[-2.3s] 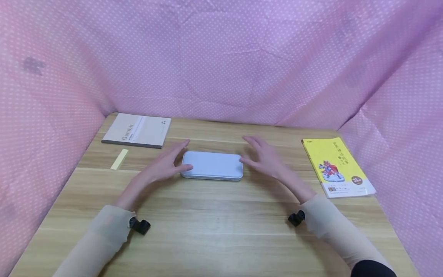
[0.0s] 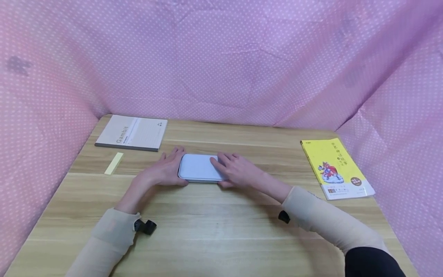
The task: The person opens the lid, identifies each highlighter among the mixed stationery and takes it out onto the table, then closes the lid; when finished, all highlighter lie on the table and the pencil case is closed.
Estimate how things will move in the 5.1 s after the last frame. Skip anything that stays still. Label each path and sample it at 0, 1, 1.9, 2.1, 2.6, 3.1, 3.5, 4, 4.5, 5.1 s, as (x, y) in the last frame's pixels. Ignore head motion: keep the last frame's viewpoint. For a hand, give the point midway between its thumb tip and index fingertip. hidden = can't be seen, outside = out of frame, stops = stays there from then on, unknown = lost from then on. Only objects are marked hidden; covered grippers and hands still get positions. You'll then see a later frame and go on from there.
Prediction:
pale blue pencil case lid: (209, 167) (209, 167) (209, 163) (209, 159) (211, 149) (212, 143) stops
right hand: (211, 172) (211, 172) (213, 167) (214, 163) (221, 145) (229, 132) (231, 131) (235, 128) (226, 141) (213, 162)

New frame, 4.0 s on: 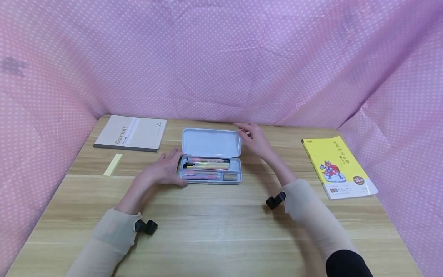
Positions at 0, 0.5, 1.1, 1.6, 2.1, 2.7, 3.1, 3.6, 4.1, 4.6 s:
pale green highlighter: (212, 164) (212, 164) (212, 164) (212, 164) (212, 163) (213, 163) (214, 164) (224, 160) (266, 150) (268, 153)
right hand: (235, 128) (226, 141) (213, 162) (215, 165) (215, 165) (217, 165) (217, 165) (231, 161) (271, 152) (274, 153)

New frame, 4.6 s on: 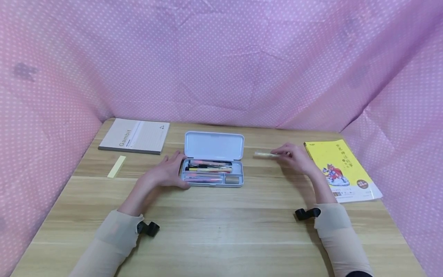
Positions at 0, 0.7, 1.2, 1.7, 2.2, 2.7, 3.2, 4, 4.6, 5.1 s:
pale yellow highlighter: (216, 169) (216, 169) (216, 169) (216, 169) (216, 169) (216, 169) (216, 169) (214, 170) (214, 169) (225, 167)
right hand: (275, 156) (275, 159) (274, 159) (274, 159) (275, 159) (266, 149) (224, 161) (218, 171) (217, 171) (231, 168)

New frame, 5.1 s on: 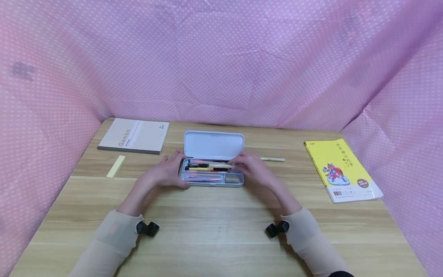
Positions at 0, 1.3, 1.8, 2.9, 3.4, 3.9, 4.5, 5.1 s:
pale yellow highlighter: (225, 166) (270, 164) stops
right hand: (231, 167) (276, 165) (274, 166) (275, 166) (247, 154) (208, 160) (208, 166) (209, 168)

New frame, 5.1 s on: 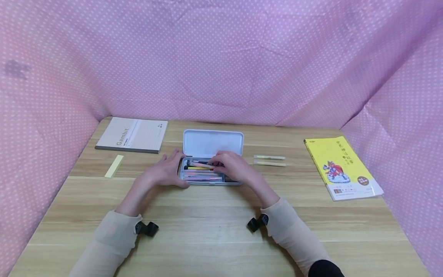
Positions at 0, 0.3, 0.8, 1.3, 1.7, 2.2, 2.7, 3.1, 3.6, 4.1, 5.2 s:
peach pink highlighter: (208, 166) (208, 166) (223, 166) (261, 166) (268, 168) stops
right hand: (208, 168) (209, 169) (226, 167) (264, 168) (272, 170) (273, 170) (273, 170) (274, 171) (273, 171) (267, 165) (202, 177)

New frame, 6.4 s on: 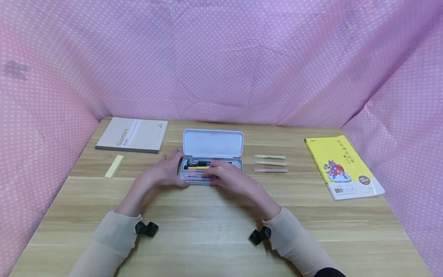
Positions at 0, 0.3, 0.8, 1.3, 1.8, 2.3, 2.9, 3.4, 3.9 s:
purple highlighter: (204, 176) (210, 174) (246, 174) (270, 175) (269, 178) (270, 178) (270, 179) (270, 179) hidden
right hand: (203, 181) (210, 177) (251, 176) (274, 177) (273, 178) (274, 179) (274, 179) (274, 179) (239, 171)

